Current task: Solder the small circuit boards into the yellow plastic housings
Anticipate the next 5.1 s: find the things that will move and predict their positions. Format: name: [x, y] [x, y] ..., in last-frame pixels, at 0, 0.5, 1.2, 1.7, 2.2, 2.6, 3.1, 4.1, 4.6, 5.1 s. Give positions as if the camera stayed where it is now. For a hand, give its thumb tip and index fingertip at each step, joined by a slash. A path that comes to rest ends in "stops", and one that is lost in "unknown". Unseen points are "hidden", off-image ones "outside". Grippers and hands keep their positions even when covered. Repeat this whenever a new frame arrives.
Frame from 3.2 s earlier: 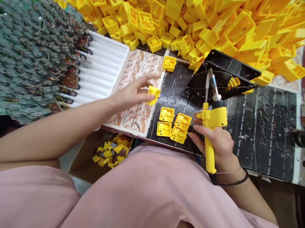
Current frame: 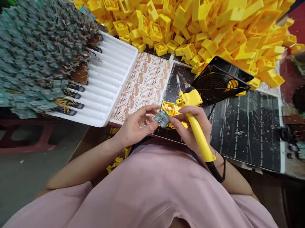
yellow soldering gun: [192, 106] [190, 110] [205, 135] [191, 137] [199, 134] [200, 137] [192, 141] hidden hidden [207, 115]
small circuit board with wires: [162, 118] [161, 120] hidden hidden hidden hidden hidden hidden [144, 115] [144, 115]
left hand: [163, 122]/[161, 111] [172, 107]/[169, 109] [155, 113]/[155, 115] [155, 113]/[154, 116] [156, 114]/[154, 116] [156, 118]/[154, 121] [154, 120]/[151, 122] [156, 121]/[157, 122] [115, 84]/[109, 78] [117, 76]/[121, 84]
right hand: [170, 120]/[179, 114] [170, 122]/[175, 119] [205, 137]/[211, 125] [184, 141]/[192, 142] [194, 137]/[201, 130] [196, 140]/[201, 136] [187, 144]/[195, 146] unknown

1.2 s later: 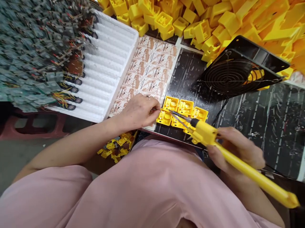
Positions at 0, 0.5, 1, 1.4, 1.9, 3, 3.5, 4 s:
yellow soldering gun: [212, 139] [195, 140] [205, 138] [206, 141] [195, 143] hidden hidden [218, 116]
left hand: [156, 109]/[157, 111] [157, 109]/[155, 112] [157, 110]/[155, 112] [157, 115]/[155, 118] [155, 116]/[152, 119] [157, 118]/[159, 119] [112, 76]/[105, 68] [105, 67]/[115, 77]
right hand: [212, 141]/[221, 129] [187, 142]/[196, 146] [199, 139]/[207, 135] [201, 143]/[207, 142] [191, 146]/[198, 151] unknown

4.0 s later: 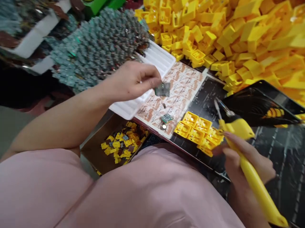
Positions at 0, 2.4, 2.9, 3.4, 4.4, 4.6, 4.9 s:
yellow soldering gun: [239, 138] [222, 142] stops
left hand: [161, 81]/[159, 88] [185, 111]/[182, 112] [185, 111]/[182, 113] [185, 111]/[181, 112] [179, 115]/[178, 117] stops
right hand: [224, 144]/[223, 134] [215, 145]/[224, 149] [215, 143]/[224, 148] unknown

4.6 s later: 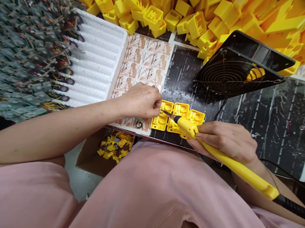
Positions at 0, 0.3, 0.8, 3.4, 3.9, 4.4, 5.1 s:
yellow soldering gun: [194, 133] [197, 133] [209, 125] [233, 125] [231, 125] [223, 131] [216, 138]
left hand: [154, 107]/[152, 109] [155, 108]/[152, 109] [157, 104]/[156, 106] [197, 111]/[189, 121] [202, 113]/[203, 113] [169, 109]/[166, 109] [170, 109]/[166, 109]
right hand: [189, 139]/[199, 143] [193, 138]/[202, 143] [202, 130]/[210, 117] [194, 134]/[200, 138] [194, 132]/[200, 135] unknown

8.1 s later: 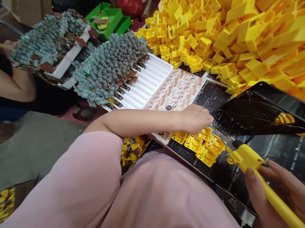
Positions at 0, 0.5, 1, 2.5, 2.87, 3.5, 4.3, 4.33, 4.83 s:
yellow soldering gun: hidden [250, 164] [294, 177] hidden [238, 186] [240, 187] [238, 188] [240, 189] [235, 185]

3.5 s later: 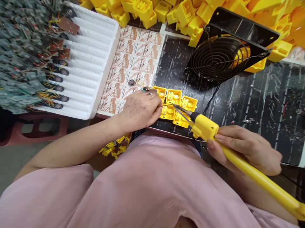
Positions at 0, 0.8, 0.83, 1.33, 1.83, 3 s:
yellow soldering gun: [210, 133] [208, 135] [209, 135] [205, 134] [203, 138] [228, 116]
left hand: [157, 105]/[156, 107] [158, 104]/[155, 107] [158, 104]/[155, 107] [160, 104]/[156, 107] [159, 109]/[156, 114] [158, 111]/[154, 113]
right hand: [203, 137]/[210, 140] [201, 137]/[210, 144] [201, 138]/[210, 144] [202, 138]/[208, 135] [203, 144]/[207, 145] [202, 133]/[201, 126]

